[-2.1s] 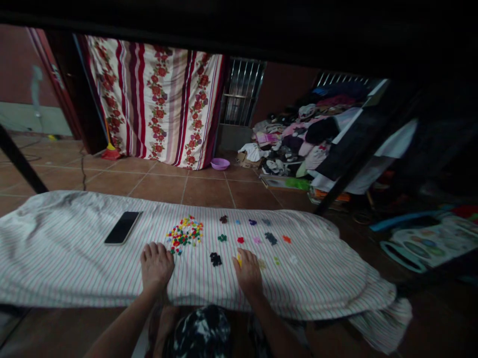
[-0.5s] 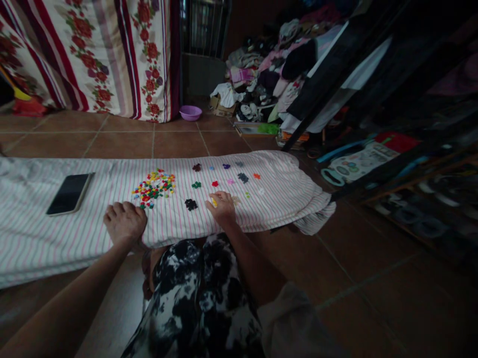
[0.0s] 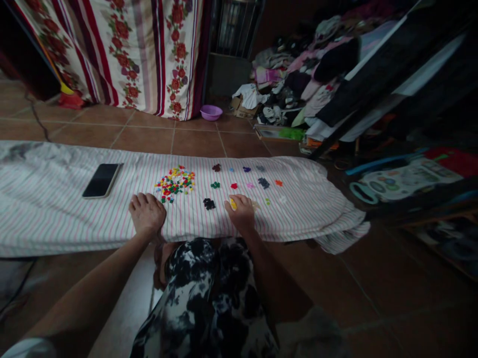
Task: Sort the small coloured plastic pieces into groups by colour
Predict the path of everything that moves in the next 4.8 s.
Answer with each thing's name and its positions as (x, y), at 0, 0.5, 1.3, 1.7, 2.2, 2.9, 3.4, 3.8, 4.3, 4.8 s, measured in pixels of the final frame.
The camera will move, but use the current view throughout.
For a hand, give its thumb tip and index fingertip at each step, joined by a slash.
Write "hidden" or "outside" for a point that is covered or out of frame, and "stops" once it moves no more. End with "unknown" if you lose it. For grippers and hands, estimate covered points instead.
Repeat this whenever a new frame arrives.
small pink plastic piece: hidden hidden hidden hidden (194, 184) (253, 181) (249, 183) stops
right hand: (227, 202)/(229, 197) (213, 188)/(210, 183) (177, 182)/(174, 182) (177, 180)/(174, 182) (199, 186)/(192, 185) (257, 183)/(251, 180) (252, 185)/(247, 182) stops

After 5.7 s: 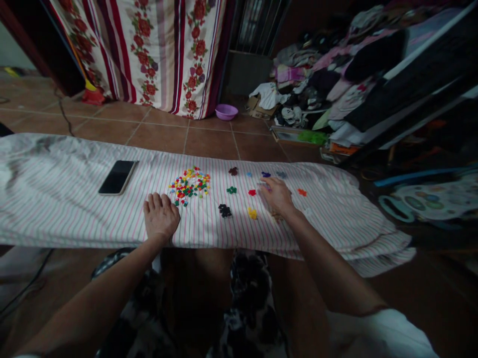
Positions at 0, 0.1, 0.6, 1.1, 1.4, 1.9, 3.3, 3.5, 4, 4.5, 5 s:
small dark green plastic piece: hidden hidden hidden hidden (196, 187) (233, 188) (228, 188) (228, 189) hidden hidden hidden
right hand: (261, 187)/(257, 181) (250, 185)/(245, 181) (204, 192)/(200, 193) (195, 194)/(193, 193) (198, 191)/(194, 190) (236, 190)/(230, 188) (233, 192)/(224, 185) (232, 192)/(224, 188) (229, 187)/(221, 184) (202, 196)/(200, 197) (207, 195)/(204, 193)

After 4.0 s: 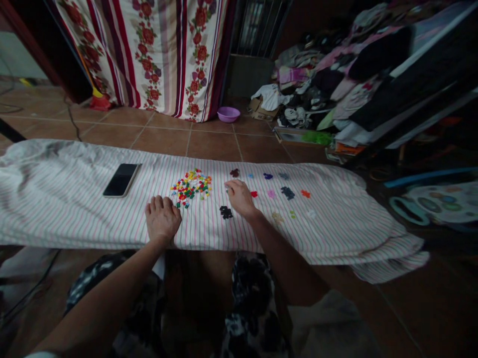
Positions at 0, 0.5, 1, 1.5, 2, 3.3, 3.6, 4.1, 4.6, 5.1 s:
small lime green plastic piece: hidden hidden (207, 194) (244, 198) (302, 216) (295, 216) stops
right hand: (230, 189)/(223, 186) (203, 199)/(201, 199) (208, 197)/(205, 196) (244, 198)/(242, 200) (305, 218)/(300, 214) (294, 217)/(290, 214) (294, 218)/(290, 213) (294, 218)/(291, 214) (294, 218)/(290, 214) (294, 216)/(294, 211)

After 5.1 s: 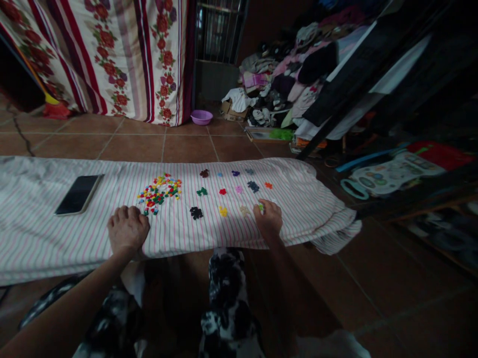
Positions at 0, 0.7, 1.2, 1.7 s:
right hand: (258, 206)/(259, 202) (214, 196)/(209, 195) (177, 197)/(177, 196) (178, 197)/(173, 197)

